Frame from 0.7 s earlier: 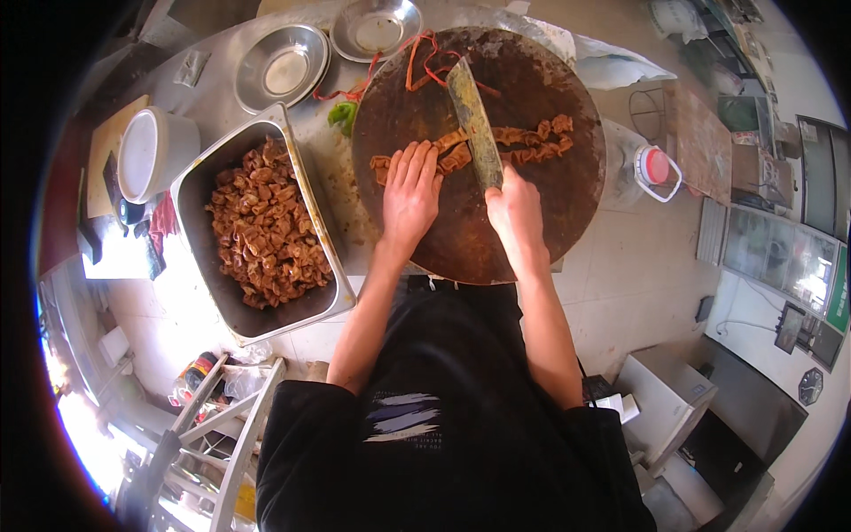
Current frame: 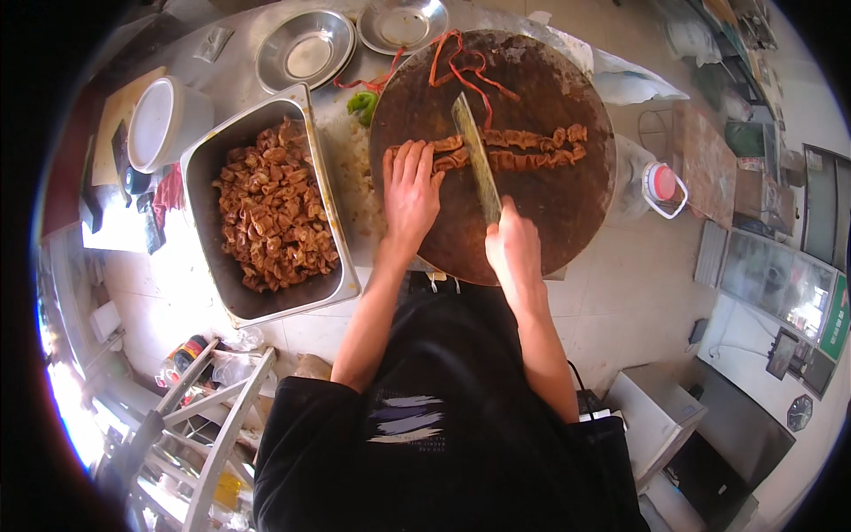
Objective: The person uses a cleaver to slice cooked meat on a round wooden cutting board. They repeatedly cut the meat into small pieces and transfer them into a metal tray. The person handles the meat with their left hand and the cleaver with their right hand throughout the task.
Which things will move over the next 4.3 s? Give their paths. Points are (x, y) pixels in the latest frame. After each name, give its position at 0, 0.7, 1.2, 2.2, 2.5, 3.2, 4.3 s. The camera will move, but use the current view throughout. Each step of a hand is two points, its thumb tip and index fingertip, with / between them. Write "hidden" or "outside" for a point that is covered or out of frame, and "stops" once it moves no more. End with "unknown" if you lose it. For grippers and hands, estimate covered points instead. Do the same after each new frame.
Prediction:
cleaver with red handle: (477, 162) (531, 186) (452, 126) (449, 144) (472, 187) (430, 173) (601, 182)
strips of cooked meat: (489, 150) (485, 149) (494, 148) (484, 152) (491, 152) (479, 148) (518, 149)
left hand: (437, 174)/(431, 147) (430, 177)/(419, 147) (426, 173)/(420, 148) (417, 175)/(405, 147) (412, 180)/(395, 148) (410, 179)/(400, 156) (462, 156)/(452, 132)
right hand: (498, 221)/(501, 204) (529, 244)/(536, 227) (478, 187)/(482, 169) (472, 204)/(481, 184) (485, 246)/(497, 225) (448, 232)/(456, 216) (599, 216)/(601, 208)

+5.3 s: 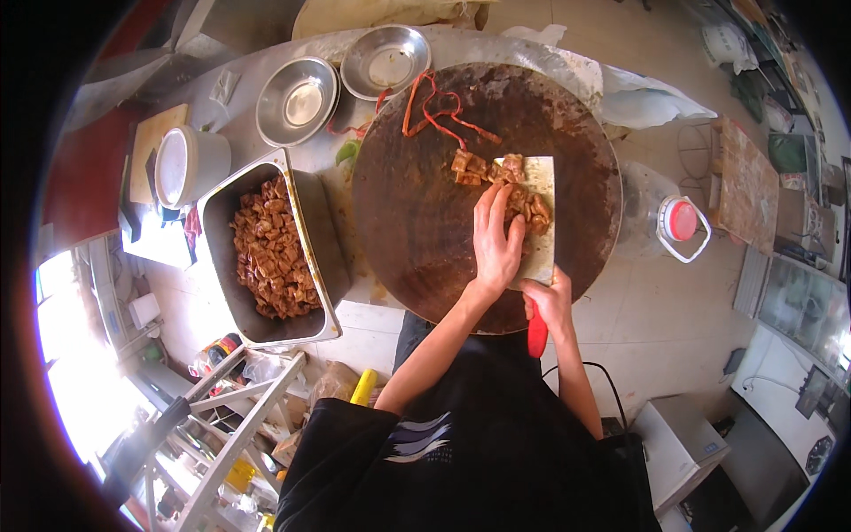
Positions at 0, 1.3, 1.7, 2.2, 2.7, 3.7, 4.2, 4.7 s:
cleaver with red handle: (537, 233) (303, 229) (538, 229) (560, 266) (565, 265) (567, 262) (569, 262) (551, 259)
small handful of chopped meat: (468, 168) (468, 168) (468, 168) (486, 161) (491, 163) (468, 203) (486, 201) (295, 235)
left hand: (514, 217)/(505, 187) (239, 287)/(233, 274) (272, 274)/(268, 260) (481, 185)/(479, 157) (478, 201)/(505, 164) (470, 217)/(484, 203) (486, 223)/(488, 209) (312, 252)/(303, 235)
right hand: (524, 280)/(525, 272) (349, 281)/(350, 265) (545, 279)/(549, 273) (556, 302)/(557, 299) (552, 304)/(554, 300) (557, 300)/(561, 294) (564, 293)/(572, 287) (555, 290)/(561, 280)

